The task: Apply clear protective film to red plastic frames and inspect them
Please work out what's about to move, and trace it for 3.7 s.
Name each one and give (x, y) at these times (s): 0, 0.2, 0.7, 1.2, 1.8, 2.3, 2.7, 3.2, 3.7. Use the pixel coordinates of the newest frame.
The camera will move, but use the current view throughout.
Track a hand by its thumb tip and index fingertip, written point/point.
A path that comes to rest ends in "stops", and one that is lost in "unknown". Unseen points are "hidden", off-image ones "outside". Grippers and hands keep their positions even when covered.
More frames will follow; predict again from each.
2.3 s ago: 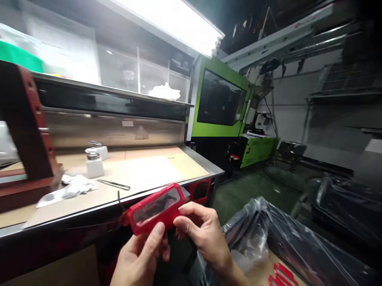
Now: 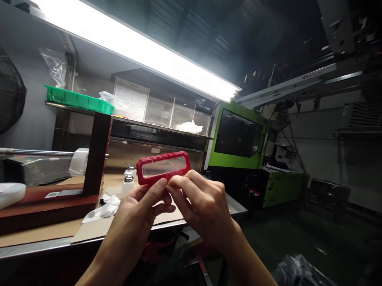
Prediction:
red plastic frame with clear window: (164, 168) (156, 165) (153, 149) (168, 117) (169, 89) (167, 90) (166, 92) (152, 112) (85, 194)
left hand: (169, 179)/(173, 180) (162, 174)/(165, 178) (160, 160)/(162, 161) (173, 131)/(175, 137) (178, 102)/(179, 112) (177, 101)/(178, 114) (169, 105)/(177, 110) (155, 120)/(154, 139) (76, 203)/(83, 220)
right hand: (172, 187)/(170, 190) (166, 189)/(163, 189) (187, 138)/(181, 154) (185, 121)/(186, 136) (186, 98)/(190, 120) (182, 99)/(190, 122) (184, 97)/(188, 118) (197, 138)/(187, 136) (135, 186)/(129, 174)

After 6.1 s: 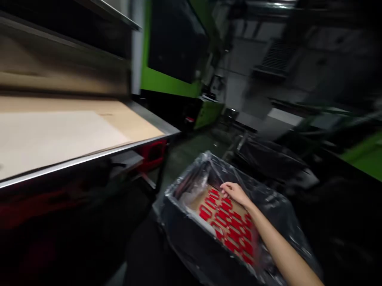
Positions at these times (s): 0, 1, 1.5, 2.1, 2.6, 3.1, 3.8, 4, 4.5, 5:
red plastic frame with clear window: hidden hidden (229, 186) (41, 169) hidden hidden hidden hidden hidden hidden
right hand: (222, 187)/(220, 192) (234, 209)/(236, 209) (235, 189)/(235, 192) (132, 155)/(129, 149) unknown

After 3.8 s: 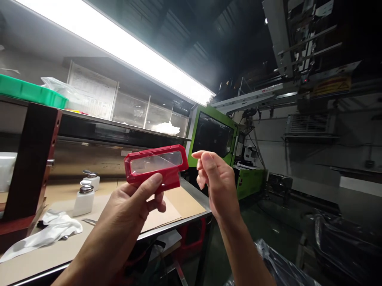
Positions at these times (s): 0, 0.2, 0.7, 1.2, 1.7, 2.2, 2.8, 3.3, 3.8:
red plastic frame with clear window: (156, 167) (162, 161) (159, 150) (165, 112) (162, 101) (162, 102) (167, 95) (162, 100) (167, 143)
left hand: (165, 174)/(167, 181) (174, 169)/(172, 178) (171, 161)/(171, 167) (175, 123)/(180, 132) (172, 111)/(183, 110) (169, 110)/(181, 113) (175, 105)/(181, 115) (171, 113)/(177, 116) (171, 149)/(168, 168)
right hand: (204, 155)/(192, 159) (196, 146)/(185, 155) (196, 137)/(190, 151) (189, 119)/(194, 136) (193, 104)/(195, 130) (187, 109)/(193, 132) (189, 110)/(196, 132) (194, 105)/(195, 127) (216, 166)/(208, 162)

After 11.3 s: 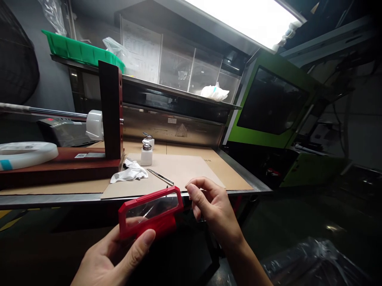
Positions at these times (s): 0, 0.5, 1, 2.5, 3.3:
red plastic frame with clear window: (151, 212) (152, 209) (155, 199) hidden hidden
right hand: (187, 186)/(186, 193) (179, 190)/(182, 198) (167, 225)/(163, 219) unknown

